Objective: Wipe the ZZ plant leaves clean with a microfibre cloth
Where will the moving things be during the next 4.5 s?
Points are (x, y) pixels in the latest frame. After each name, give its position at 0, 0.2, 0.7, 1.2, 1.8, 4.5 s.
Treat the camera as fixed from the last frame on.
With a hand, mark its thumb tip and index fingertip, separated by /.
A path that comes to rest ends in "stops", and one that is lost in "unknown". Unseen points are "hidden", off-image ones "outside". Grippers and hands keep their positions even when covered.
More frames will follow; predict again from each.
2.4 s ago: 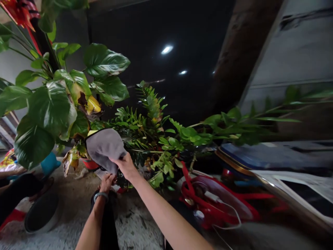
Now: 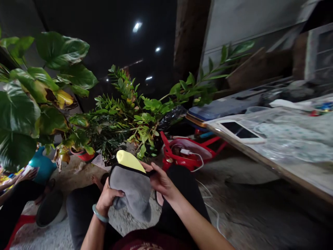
grey and yellow microfibre cloth: (131, 185) (133, 188) (134, 190) (114, 178) (133, 162) (115, 144)
left hand: (121, 192)/(117, 176) (127, 193)/(125, 180) (128, 187)/(126, 175) (103, 178)/(104, 179) (129, 160)/(125, 154) (109, 145)/(107, 141)
right hand: (147, 164)/(140, 167) (138, 183)/(136, 176) (136, 174)/(137, 171) (145, 138)/(143, 142) (135, 137)/(138, 137) (140, 141)/(140, 140)

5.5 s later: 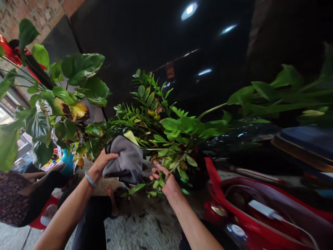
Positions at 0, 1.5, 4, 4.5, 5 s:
grey and yellow microfibre cloth: (124, 158) (102, 162) (136, 159) (139, 165) (133, 176)
left hand: (119, 156)/(119, 149) (94, 165)/(95, 160) (130, 155)/(130, 150) (131, 161)/(132, 159) (125, 173)/(128, 168)
right hand: (155, 165)/(155, 163) (151, 167)/(155, 169) (156, 169)/(159, 171) (154, 168)/(158, 170) (153, 169)/(156, 169)

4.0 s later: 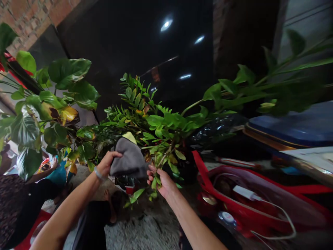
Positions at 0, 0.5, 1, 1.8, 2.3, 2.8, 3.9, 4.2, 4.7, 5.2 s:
grey and yellow microfibre cloth: (129, 158) (132, 164) (127, 176) (127, 181) (141, 179) (147, 186) (117, 180) (107, 155) (103, 149) (111, 146)
left hand: (123, 155)/(122, 150) (124, 161)/(124, 159) (119, 173)/(121, 169) (117, 188)/(120, 180) (131, 179)/(127, 174) (145, 186)/(144, 184) (112, 178)/(111, 177) (107, 165)/(107, 163) (102, 160)/(102, 156) (110, 153)/(110, 151)
right hand: (149, 167)/(151, 168) (147, 166)/(150, 167) (146, 167)/(149, 166) (145, 168)/(147, 168) (145, 168)/(150, 171) (147, 169)/(152, 169) (146, 169)/(149, 169) (143, 169)/(147, 169) (143, 169)/(147, 168) (153, 161)/(148, 164)

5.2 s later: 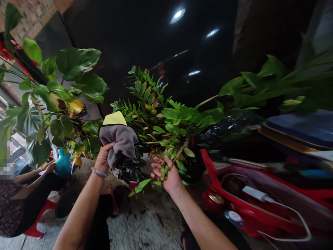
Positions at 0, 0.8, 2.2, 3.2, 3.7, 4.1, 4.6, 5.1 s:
grey and yellow microfibre cloth: (119, 140) (119, 185) (101, 149) (123, 122) (120, 136) (127, 166) (135, 167) (131, 147)
left hand: (117, 147)/(117, 144) (112, 175)/(111, 164) (99, 153)/(98, 149) (119, 126)/(120, 121) (113, 139)/(114, 135) (121, 165)/(123, 160) (130, 164)/(130, 157) (129, 145)/(130, 142)

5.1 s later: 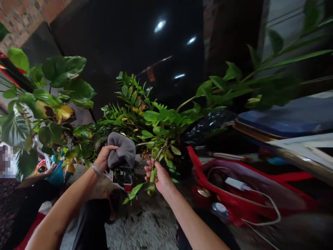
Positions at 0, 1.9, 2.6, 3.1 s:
grey and yellow microfibre cloth: (121, 150) (74, 162) (95, 182) (112, 219)
left hand: (119, 148)/(120, 145) (71, 164)/(68, 162) (93, 195)/(94, 185) (114, 224)/(118, 203)
right hand: (150, 159)/(149, 163) (149, 183)/(151, 181) (117, 209)/(118, 195) (102, 228)/(110, 219)

